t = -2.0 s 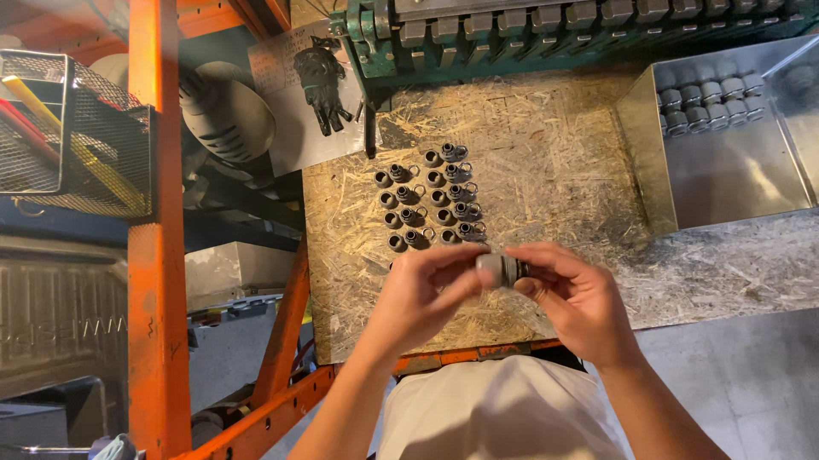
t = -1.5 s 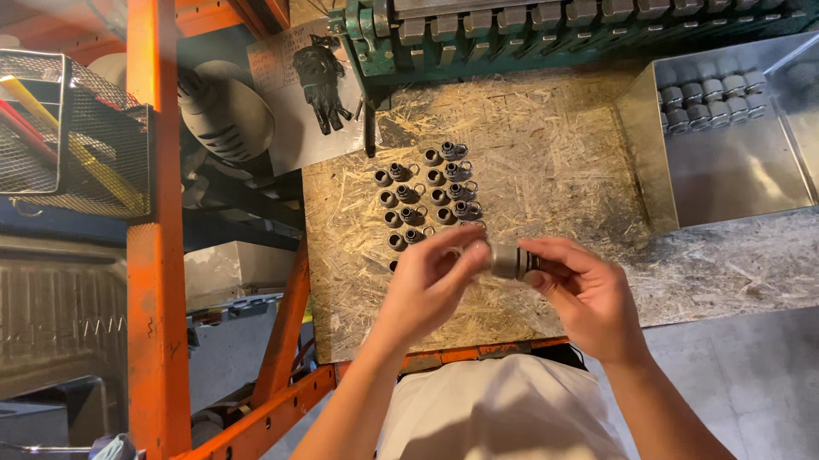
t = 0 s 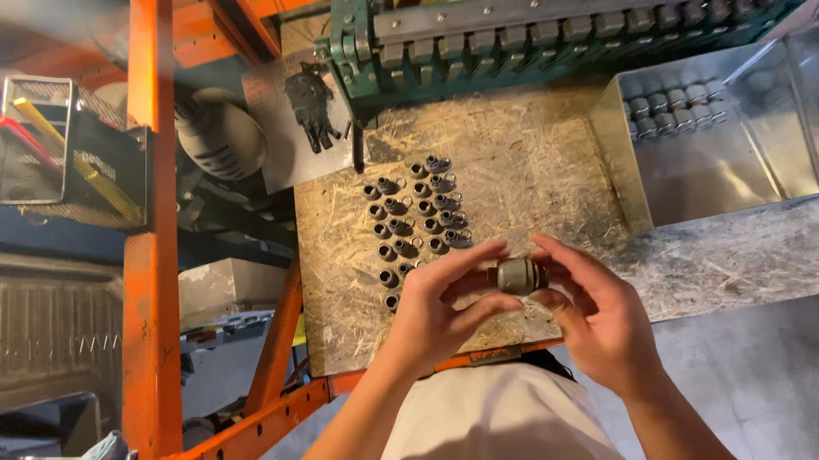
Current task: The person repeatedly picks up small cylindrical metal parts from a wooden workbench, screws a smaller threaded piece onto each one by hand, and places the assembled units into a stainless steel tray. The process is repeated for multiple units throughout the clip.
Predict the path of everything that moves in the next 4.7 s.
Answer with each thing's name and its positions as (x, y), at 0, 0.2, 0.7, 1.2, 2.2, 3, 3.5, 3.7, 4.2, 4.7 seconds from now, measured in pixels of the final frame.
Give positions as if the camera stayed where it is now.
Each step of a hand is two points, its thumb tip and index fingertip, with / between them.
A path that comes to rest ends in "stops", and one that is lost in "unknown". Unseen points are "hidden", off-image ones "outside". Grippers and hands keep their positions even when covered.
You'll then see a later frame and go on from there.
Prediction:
gray cylindrical fitting with cap: (518, 276) (589, 272) outside (728, 148) (660, 171) hidden hidden hidden (648, 162) (648, 162)
gray threaded fitting body: hidden hidden (457, 259) (457, 259) (457, 259) (457, 259) (449, 259) (446, 259) (471, 242) (464, 225)
left hand: (510, 294)/(512, 261) (520, 295)/(523, 262) (595, 267)/(579, 207) (599, 259)/(597, 240) (576, 306)/(575, 304) (470, 312)/(470, 311) (453, 265)/(449, 259) (450, 268)/(449, 260) (486, 262)/(468, 233) (484, 251)/(462, 213)
right hand: (544, 292)/(537, 239) (559, 299)/(551, 240) (600, 288)/(610, 229) (647, 172)/(647, 180) (616, 194)/(616, 197) (649, 194)/(652, 189) (479, 268)/(480, 252) (472, 267)/(469, 247) (468, 260)/(464, 260) (466, 254)/(461, 252)

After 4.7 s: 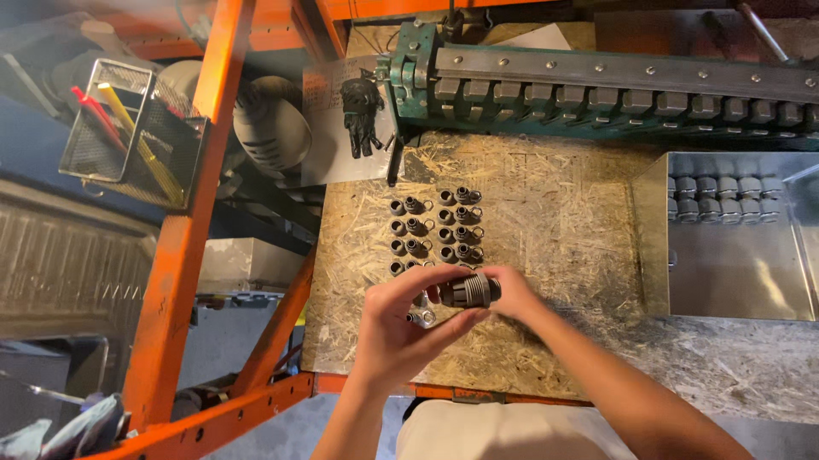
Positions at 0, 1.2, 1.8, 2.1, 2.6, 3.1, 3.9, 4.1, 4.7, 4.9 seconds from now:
gray threaded fitting body: (468, 291) (541, 238) (541, 239) (544, 249) (541, 253) (537, 256) (535, 260) (549, 270) (533, 274) (526, 278)
gray cap nut: hidden hidden hidden hidden hidden hidden hidden hidden (460, 297) (476, 272)
thin metal lock ring: hidden (592, 241) (586, 241) (589, 259) (580, 259) (570, 262) (546, 265) (554, 276) (552, 276) (545, 282)
left hand: (484, 316)/(471, 273) (545, 275)/(546, 211) (546, 273)/(544, 218) (550, 281)/(549, 229) (549, 278)/(541, 229) (541, 276)/(533, 230) (503, 284)/(496, 246) (447, 293)/(436, 286) (468, 307)/(460, 292) (477, 285)/(472, 256)
right hand: (474, 291)/(470, 288) (575, 274)/(583, 226) (568, 260)/(564, 217) (599, 238)/(566, 279) (583, 226)/(556, 265) (608, 257)/(578, 218) (544, 274)/(539, 247) (559, 281)/(547, 256) (544, 292)/(546, 257) (534, 293)/(538, 258)

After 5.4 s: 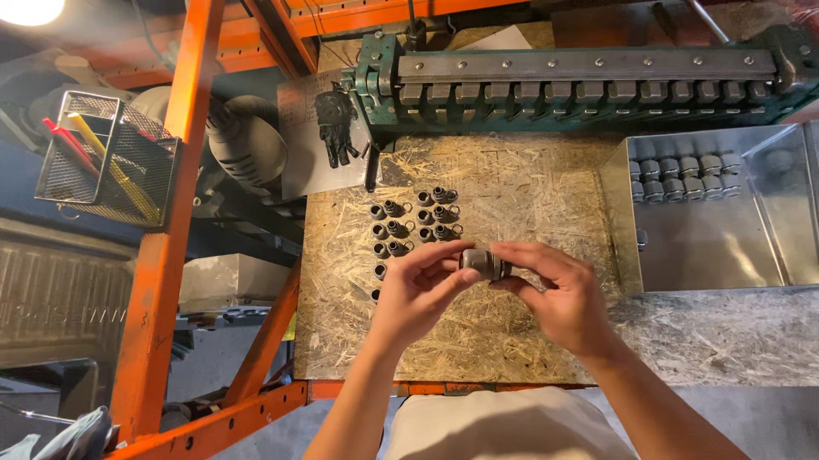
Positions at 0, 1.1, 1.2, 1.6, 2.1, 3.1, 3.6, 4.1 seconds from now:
gray threaded fitting body: (496, 266) (510, 272) (512, 272) (512, 282) (517, 280) (631, 296) (646, 256) (653, 237)
gray cap nut: (476, 264) (493, 273) (492, 272) (493, 282) (500, 280) (623, 294) (641, 254) (650, 235)
thin metal lock ring: (502, 266) (511, 270) (513, 269) (510, 277) (516, 277) hidden hidden hidden
left hand: (476, 276)/(469, 245) (486, 272)/(487, 235) (492, 288)/(482, 218) (496, 287)/(492, 259) (495, 293)/(496, 258) (579, 316)/(589, 292) (605, 302)/(613, 266) (545, 339)/(544, 325)
right hand: (498, 282)/(493, 251) (505, 292)/(502, 261) (506, 291)/(504, 260) (510, 294)/(507, 260) (512, 289)/(503, 263) (578, 318)/(568, 297) (647, 272)/(638, 266) (628, 242)/(631, 250)

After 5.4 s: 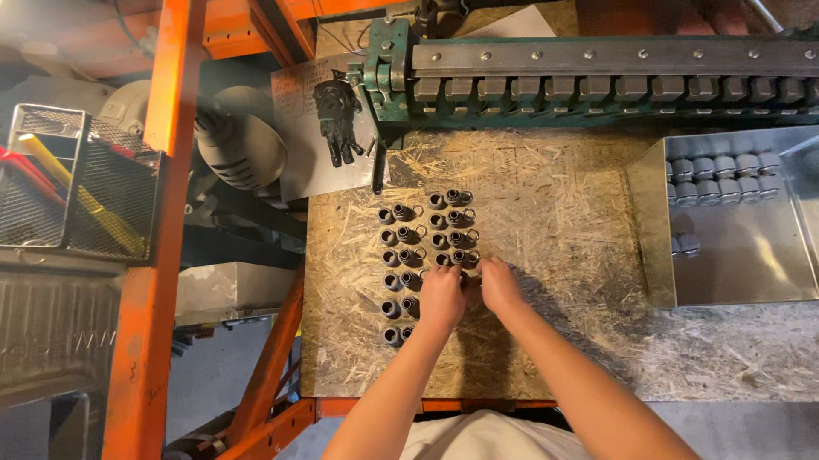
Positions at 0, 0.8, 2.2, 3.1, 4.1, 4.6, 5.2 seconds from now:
gray threaded fitting body: (459, 276) (474, 274) (481, 275) (486, 281) (524, 289) (513, 299) (522, 292)
gray cap nut: hidden hidden hidden hidden (471, 278) (496, 299) (507, 293)
thin metal lock ring: (476, 273) (490, 274) (496, 274) (499, 279) (532, 289) (516, 296) (523, 288)
left hand: (460, 285)/(458, 279) (484, 280)/(476, 261) (485, 288)/(479, 259) (487, 292)/(481, 262) (473, 289)/(468, 269) (498, 286)/(496, 291) (505, 302)/(493, 253)
right hand: (485, 280)/(478, 272) (494, 292)/(491, 263) (499, 278)/(493, 271) (532, 273)/(520, 250) (536, 295)/(529, 273) (513, 302)/(504, 278) (520, 301)/(515, 273)

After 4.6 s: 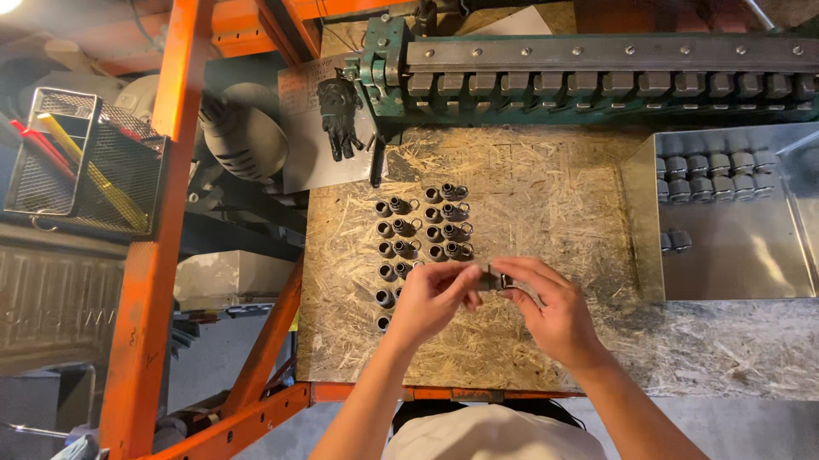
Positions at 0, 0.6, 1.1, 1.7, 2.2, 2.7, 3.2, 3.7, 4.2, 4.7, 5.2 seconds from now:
gray threaded fitting body: (495, 279) (505, 273) (530, 280) (606, 292) (693, 288) (719, 249) (692, 238) stops
gray cap nut: (480, 279) (490, 273) (514, 279) (597, 291) (684, 285) (711, 245) (692, 234) stops
thin metal lock ring: (502, 279) (508, 271) (529, 277) (589, 293) hidden hidden hidden hidden hidden hidden hidden
gray threaded fitting body: (454, 249) (454, 249) (454, 249) (454, 249) (454, 249) (454, 249) (454, 249) (454, 249) (446, 250) (435, 245) (476, 235)
thin metal lock ring: (467, 247) (467, 247) (467, 247) (467, 247) (467, 247) (467, 247) (467, 247) (467, 247) (463, 247) (469, 250) (496, 236)
left hand: (485, 270)/(484, 276) (489, 283)/(481, 237) (506, 299)/(510, 251) (588, 304)/(581, 284) (657, 296)/(652, 271) (647, 296)/(650, 267) (551, 326)/(552, 313) (451, 262)/(445, 250) (451, 265)/(453, 249) (445, 257)/(431, 241) (489, 246)/(482, 226)
right hand: (501, 287)/(493, 263) (507, 286)/(504, 259) (527, 290)/(523, 262) (586, 302)/(580, 278) (649, 295)/(641, 274) (680, 249)/(692, 247) (682, 238)/(687, 242) (511, 264)/(512, 252) (473, 258)/(462, 247) (472, 268)/(464, 250) (498, 266)/(500, 230)

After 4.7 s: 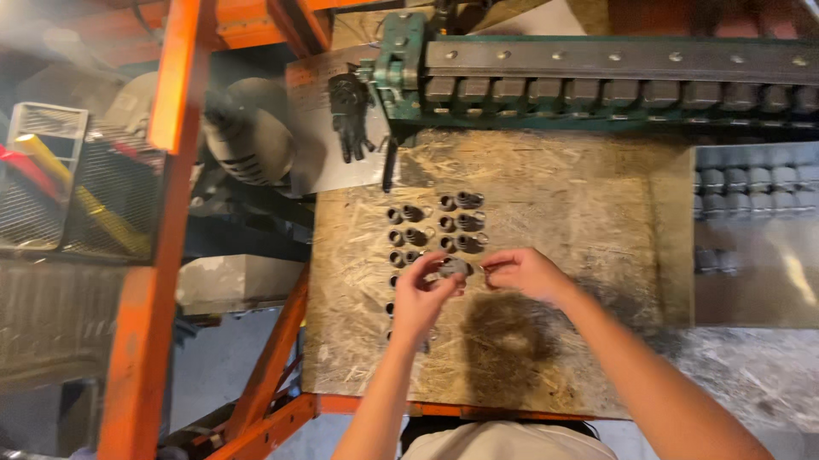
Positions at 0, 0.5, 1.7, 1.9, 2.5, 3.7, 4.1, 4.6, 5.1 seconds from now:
gray threaded fitting body: (454, 268) (506, 276) (499, 307) (499, 306) (514, 314) (540, 295) (536, 308) (546, 298) (561, 298)
gray cap nut: (450, 266) (450, 266) (450, 266) (450, 266) (450, 266) (519, 290) (515, 304) (522, 292) (537, 291)
thin metal lock ring: (488, 270) (528, 277) (524, 309) (518, 308) (528, 315) (546, 296) (541, 310) (553, 299) (569, 299)
left hand: (463, 279)/(448, 260) (516, 282)/(508, 257) (506, 313)/(494, 286) (506, 315)/(495, 284) (517, 333)/(514, 308) (514, 300)/(517, 277) (519, 293)/(512, 311) (517, 292)/(519, 249) (528, 298)/(537, 272)
right hand: (489, 287)/(481, 266) (524, 301)/(527, 262) (547, 299)/(522, 290) (554, 298)/(534, 340) (528, 326)/(517, 288) (536, 309)/(537, 279) (540, 317)/(532, 292) (541, 314)/(540, 280) (552, 316)/(554, 281)

